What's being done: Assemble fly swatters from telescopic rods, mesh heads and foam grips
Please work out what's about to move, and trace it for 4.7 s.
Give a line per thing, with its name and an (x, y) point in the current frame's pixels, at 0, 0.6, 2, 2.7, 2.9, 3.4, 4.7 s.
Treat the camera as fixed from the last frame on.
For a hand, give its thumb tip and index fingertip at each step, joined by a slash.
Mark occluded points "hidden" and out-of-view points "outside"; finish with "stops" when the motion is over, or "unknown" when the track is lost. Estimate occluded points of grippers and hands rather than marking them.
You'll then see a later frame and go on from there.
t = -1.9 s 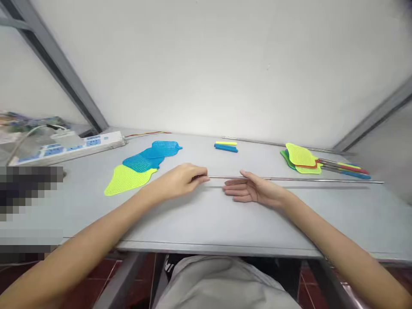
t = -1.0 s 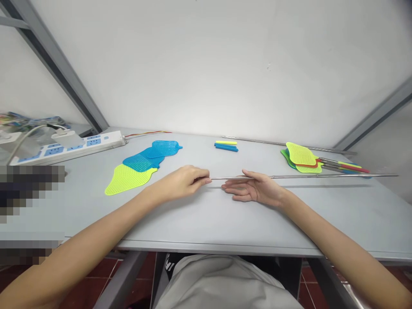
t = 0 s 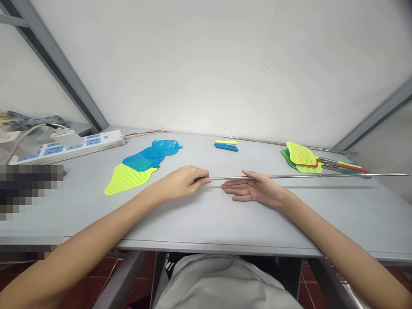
silver telescopic metal rod: (295, 177) (296, 177) (301, 185) (302, 186) (302, 184) stops
left hand: (211, 180)/(205, 188) (210, 180)/(202, 188) (213, 194)/(207, 201) (216, 196)/(209, 204) (217, 195)/(209, 203) (218, 185)/(216, 181) (219, 194)/(210, 204)

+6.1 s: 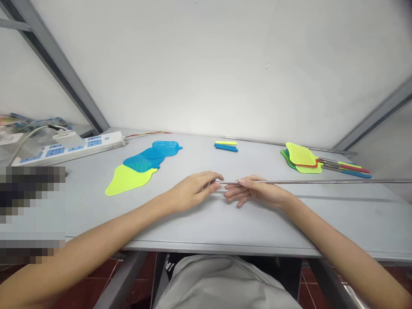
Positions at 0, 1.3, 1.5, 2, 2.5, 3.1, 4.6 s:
silver telescopic metal rod: (304, 182) (292, 164) (292, 163) (292, 160) (290, 163) (288, 170) (275, 185)
left hand: (219, 186)/(225, 181) (217, 179)/(216, 183) (217, 180)/(217, 184) (217, 181)/(218, 188) (216, 180)/(215, 183) (197, 182)/(212, 176) (205, 197)/(223, 188)
right hand: (240, 181)/(226, 189) (259, 157)/(254, 177) (265, 154)/(259, 176) (276, 149)/(269, 170) (268, 153)/(266, 170) (252, 162)/(252, 178) (239, 183)/(235, 200)

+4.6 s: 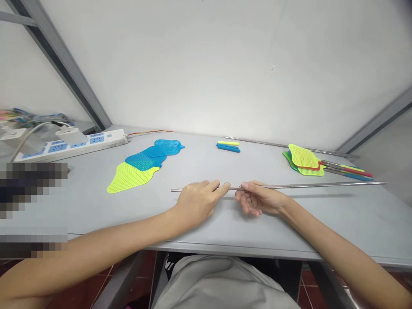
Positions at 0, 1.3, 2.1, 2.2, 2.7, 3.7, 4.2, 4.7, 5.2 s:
silver telescopic metal rod: (279, 186) (279, 184) (270, 169) (278, 168) (289, 172) (286, 178) (285, 179) (288, 179) (291, 181)
left hand: (207, 196)/(225, 188) (218, 195)/(225, 189) (213, 177)/(203, 181) (214, 179)/(204, 183) (215, 188)/(208, 194) stops
right hand: (241, 184)/(237, 201) (239, 182)/(233, 199) (254, 166)/(259, 180) (256, 166)/(259, 181) (254, 172)/(249, 191) (251, 179)/(245, 193) (250, 180)/(244, 194) (249, 182)/(242, 195) (248, 183)/(240, 196)

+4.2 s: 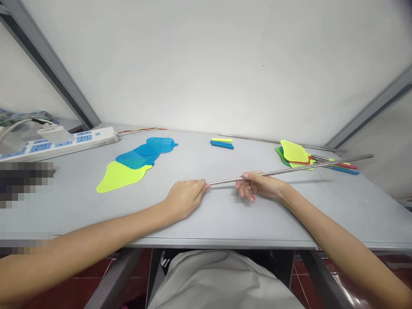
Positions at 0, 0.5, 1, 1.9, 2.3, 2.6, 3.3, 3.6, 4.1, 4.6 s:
silver telescopic metal rod: (276, 173) (279, 173) (281, 175) (280, 164) (265, 162) (253, 169) (247, 177) (245, 178) (252, 176) (248, 179)
left hand: (209, 187)/(201, 193) (209, 187)/(201, 194) (210, 187)/(202, 194) (214, 183)/(205, 195) (218, 185)/(216, 199) (221, 194)/(215, 206) (221, 196)/(223, 206) (221, 195)/(224, 206) (221, 198)/(222, 210) (222, 199)/(220, 211)
right hand: (243, 175)/(237, 189) (241, 177)/(235, 190) (240, 178)/(233, 191) (241, 169)/(241, 186) (246, 161)/(247, 172) (251, 156)/(249, 163) (253, 159)/(260, 165) (252, 159)/(257, 162) (255, 155)/(253, 158) (252, 158)/(248, 160)

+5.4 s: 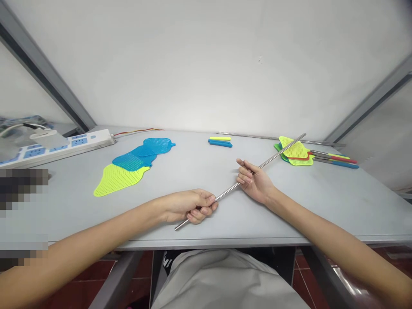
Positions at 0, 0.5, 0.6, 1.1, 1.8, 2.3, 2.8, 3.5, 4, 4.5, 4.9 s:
silver telescopic metal rod: (241, 182) (239, 183) (239, 183) (240, 182) (248, 173) (255, 167) (261, 164) (266, 164) stops
left hand: (220, 203)/(212, 209) (221, 201)/(213, 209) (221, 202)/(213, 209) (221, 200)/(219, 209) (221, 192)/(226, 203) (218, 186)/(226, 202) (220, 191)/(224, 204) (214, 187)/(204, 201) (215, 191)/(205, 204) stops
right hand: (245, 162)/(240, 160) (242, 164)/(236, 163) (242, 164)/(236, 163) (240, 165)/(233, 164) (242, 160)/(235, 162) (250, 156)/(243, 154) (256, 153)/(250, 151) (264, 149)/(267, 152) (260, 150)/(264, 157) stops

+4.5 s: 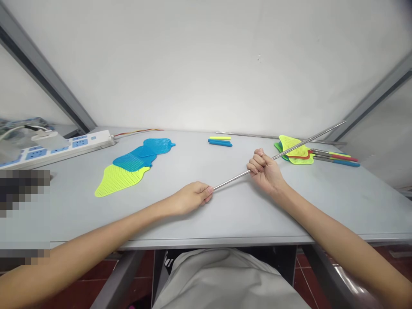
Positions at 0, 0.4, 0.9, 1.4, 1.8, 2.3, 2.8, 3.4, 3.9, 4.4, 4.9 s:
right hand: (260, 149)/(262, 156) (260, 149)/(262, 157) (259, 150)/(261, 158) (257, 151)/(259, 159) (256, 153)/(258, 160) (255, 153)/(258, 160) (254, 153)/(257, 160) (253, 154)/(255, 162) (251, 155)/(255, 163) stops

